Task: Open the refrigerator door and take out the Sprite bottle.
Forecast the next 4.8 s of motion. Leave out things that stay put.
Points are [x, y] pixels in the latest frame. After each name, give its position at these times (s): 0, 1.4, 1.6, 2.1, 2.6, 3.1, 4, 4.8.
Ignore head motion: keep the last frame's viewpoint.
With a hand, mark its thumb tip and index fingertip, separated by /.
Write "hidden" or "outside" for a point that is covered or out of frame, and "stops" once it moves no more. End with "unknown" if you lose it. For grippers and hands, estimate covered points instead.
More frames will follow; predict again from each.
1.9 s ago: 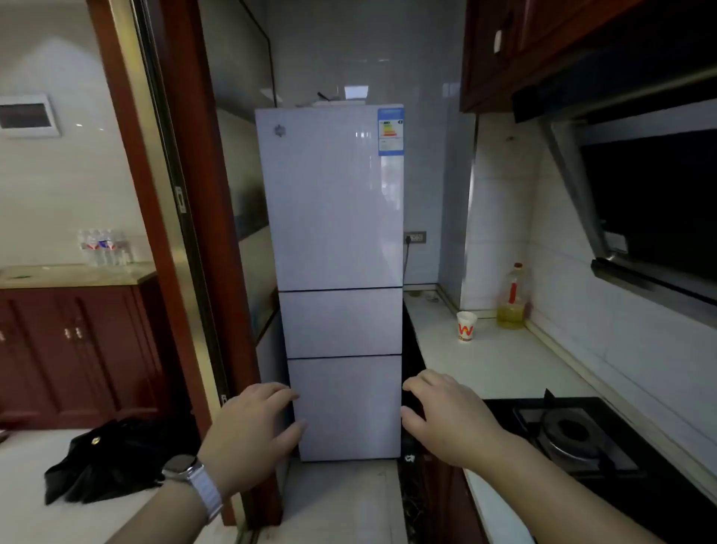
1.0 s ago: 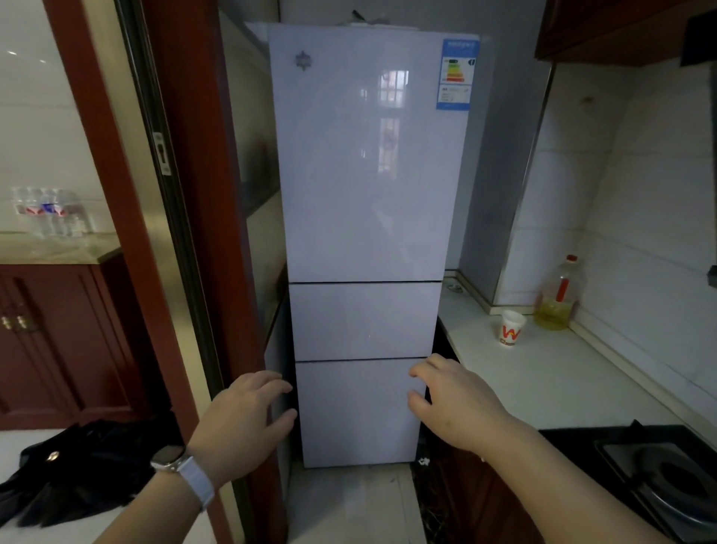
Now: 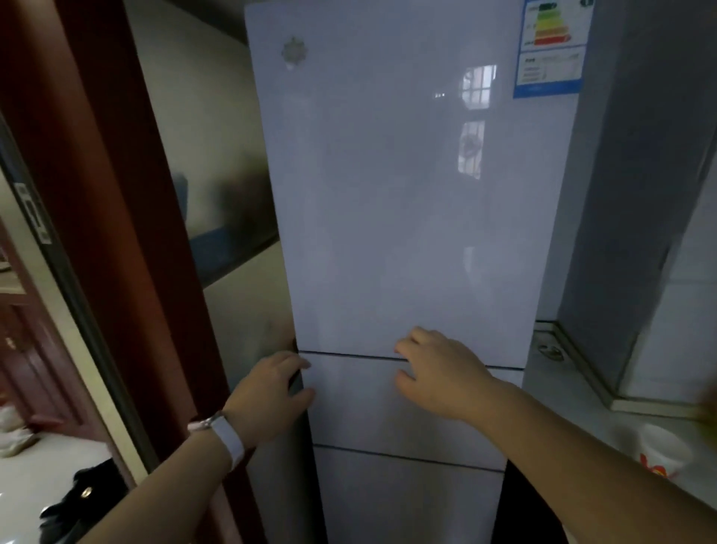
white upper refrigerator door: [414, 179] [426, 167] [423, 168] [417, 191] [442, 210] [561, 224] [686, 219] [698, 206]
left hand: [315, 391]/[308, 368] [307, 260]/[296, 270] [306, 267]/[291, 275] [299, 315]/[276, 316] [281, 317]/[292, 303] [442, 398]/[430, 326] outside outside
right hand: [395, 367]/[400, 356] [353, 286]/[338, 255] [352, 291]/[337, 259] [347, 329]/[340, 291] [307, 376]/[358, 307] [486, 450]/[572, 389] outside outside

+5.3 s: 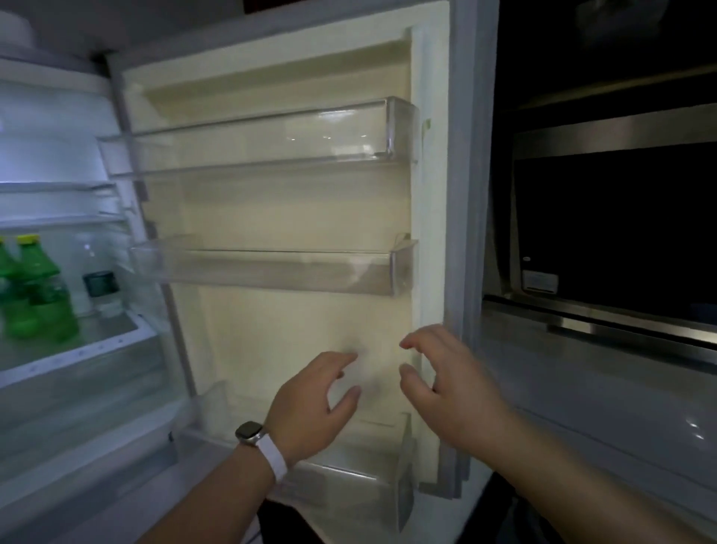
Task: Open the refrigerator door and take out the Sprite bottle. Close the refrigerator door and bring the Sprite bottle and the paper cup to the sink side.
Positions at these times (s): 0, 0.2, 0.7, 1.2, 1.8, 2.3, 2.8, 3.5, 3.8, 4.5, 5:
green Sprite bottle: [47, 294] [47, 294] [47, 294] [47, 294] [47, 294] [47, 294] [46, 292] [17, 300] outside [8, 363] [127, 420]
yellow bottle cap: [28, 239] [28, 239] [28, 239] [28, 239] [28, 239] [28, 239] [29, 242] outside outside outside [93, 302]
left hand: [358, 387]/[358, 356] [281, 427]/[279, 400] outside outside/[7, 488] outside [13, 306]/outside [60, 282]/[40, 274] [36, 297]/[11, 284] [16, 304]/outside [23, 356]/[8, 332] [155, 416]/[136, 380]
right hand: [399, 364]/[395, 343] [331, 399]/[324, 375] [191, 481]/[190, 461] [97, 446]/[105, 429] [52, 373]/[69, 360] [52, 309]/[62, 315] [64, 301]/[57, 307] [44, 311]/[33, 320] [36, 327]/[20, 339] [46, 396]/[28, 406] [169, 464]/[149, 474]

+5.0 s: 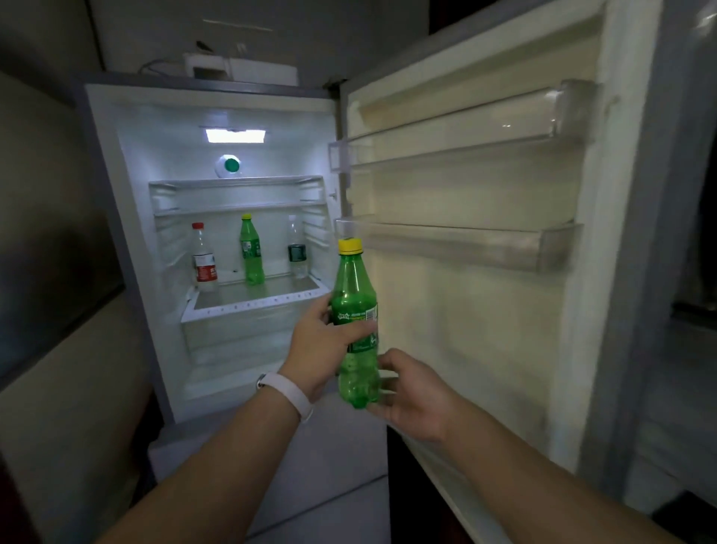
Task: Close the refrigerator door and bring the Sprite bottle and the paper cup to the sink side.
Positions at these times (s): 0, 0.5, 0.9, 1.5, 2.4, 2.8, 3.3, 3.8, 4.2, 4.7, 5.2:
white upper refrigerator door: [476, 252] [476, 252] [476, 252] [428, 238] [330, 265] [317, 245] [317, 241] [320, 226] [309, 223] [298, 232] [294, 233]
green Sprite bottle: [355, 328] [502, 379] [567, 383] [506, 394] [226, 495] [78, 505] [36, 458] [68, 444] [111, 410] [138, 375] [145, 375]
yellow bottle cap: [351, 246] [504, 267] [574, 268] [517, 281] [192, 358] [20, 373] outside [23, 346] [79, 326] [112, 308] [123, 307]
left hand: [376, 326]/[365, 302] [533, 379]/[504, 339] [603, 391]/[572, 345] [544, 413]/[516, 354] [258, 509]/[238, 444] [100, 518]/[92, 460] [51, 465]/[50, 418] [84, 446]/[75, 408] [128, 406]/[117, 378] [158, 365]/[145, 349] [163, 369]/[152, 351]
right hand: [373, 366]/[361, 369] [526, 434]/[498, 434] [644, 414]/[637, 406] [612, 393]/[664, 326] [358, 495]/[347, 423] [212, 479]/[213, 401] [127, 437]/[147, 365] [156, 392]/[168, 340] [162, 370]/[164, 327] [183, 354]/[171, 322] [182, 354]/[171, 329]

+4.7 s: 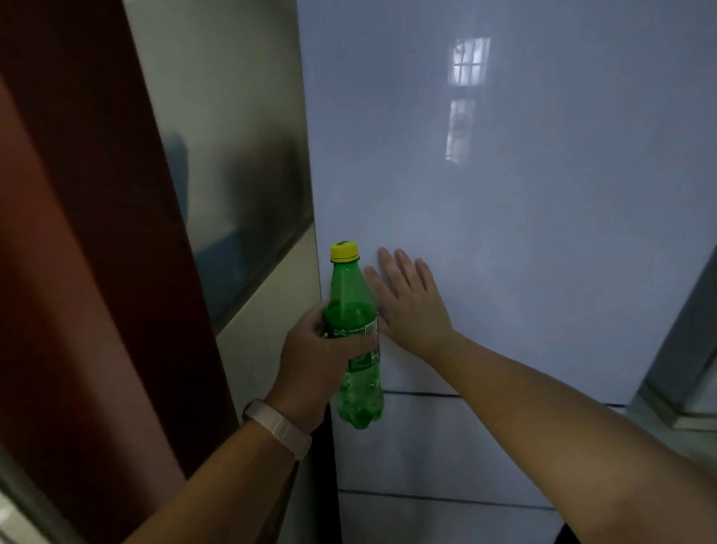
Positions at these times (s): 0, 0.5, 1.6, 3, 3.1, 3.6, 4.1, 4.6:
white upper refrigerator door: [504, 168] [500, 169] [493, 354] [493, 354] [493, 354] [493, 354] [493, 354] hidden
green Sprite bottle: [354, 338] [359, 337] [560, 425] outside outside outside outside outside
yellow bottle cap: [345, 251] [352, 250] [571, 319] outside outside outside outside outside
left hand: [383, 338]/[364, 306] [385, 341]/[368, 308] [588, 443]/[575, 396] outside outside outside outside outside
right hand: [382, 307]/[376, 266] [386, 310]/[376, 276] [570, 463]/[537, 463] outside outside outside outside outside

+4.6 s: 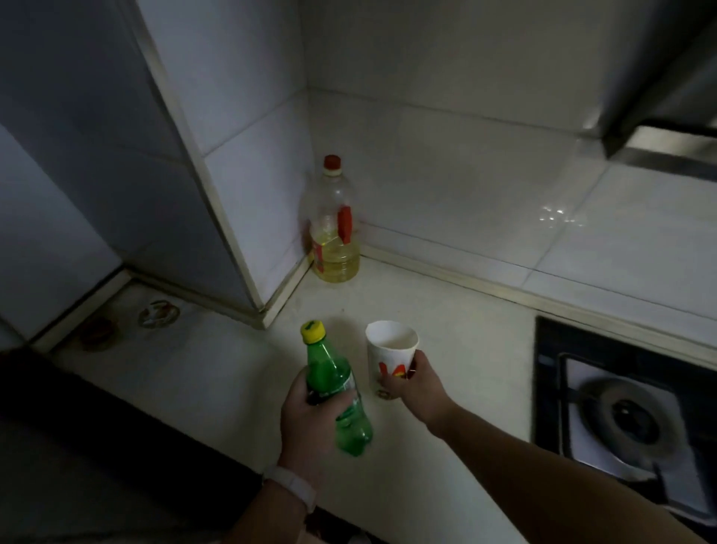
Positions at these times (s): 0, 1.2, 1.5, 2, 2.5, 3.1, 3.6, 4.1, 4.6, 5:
green Sprite bottle: [335, 390] outside outside outside outside hidden hidden hidden outside outside
white paper cup with red logo: [391, 359] outside outside hidden hidden hidden hidden hidden hidden outside
yellow bottle cap: [313, 331] outside outside outside hidden hidden hidden hidden outside outside
left hand: [357, 394]/[342, 370] outside outside outside unknown
right hand: [377, 374]/[397, 355] outside outside unknown

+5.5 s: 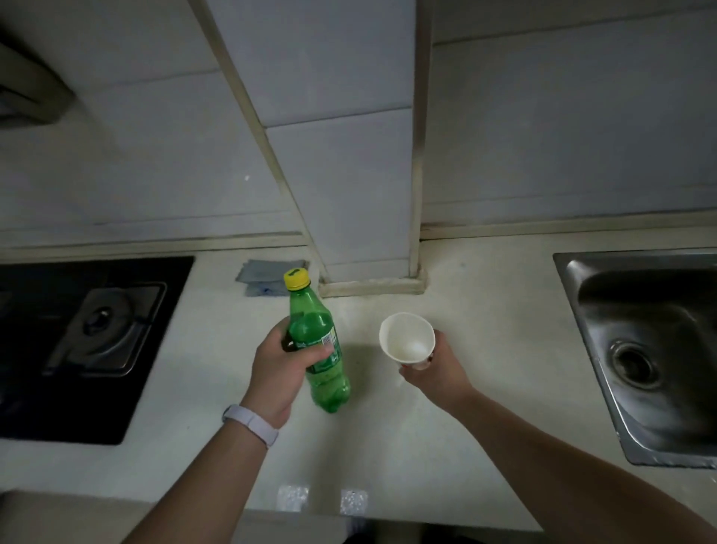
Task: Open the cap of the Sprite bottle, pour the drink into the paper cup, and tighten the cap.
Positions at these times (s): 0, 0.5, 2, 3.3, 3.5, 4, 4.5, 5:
green Sprite bottle: [317, 343] [325, 349] [296, 353] [310, 355] [312, 362] [312, 359] [317, 352] [331, 356]
white paper cup with red logo: [408, 343] [410, 351] [398, 359] stops
yellow bottle cap: [297, 279] [308, 285] [318, 272] [347, 273] [340, 293] [352, 300] [380, 304] [397, 318]
left hand: [333, 351]/[321, 323] [340, 358]/[329, 328] [320, 357]/[303, 309] [330, 370]/[329, 307] [328, 374]/[332, 309] [329, 373]/[330, 311] [333, 371]/[346, 309] [344, 374]/[358, 314]
right hand: [401, 373]/[419, 336] [402, 381]/[422, 339] [282, 268]/[319, 272] [313, 274]/[346, 281] [348, 299]/[321, 297] [347, 313]/[343, 277] [362, 312]/[377, 302] [388, 325]/[387, 314]

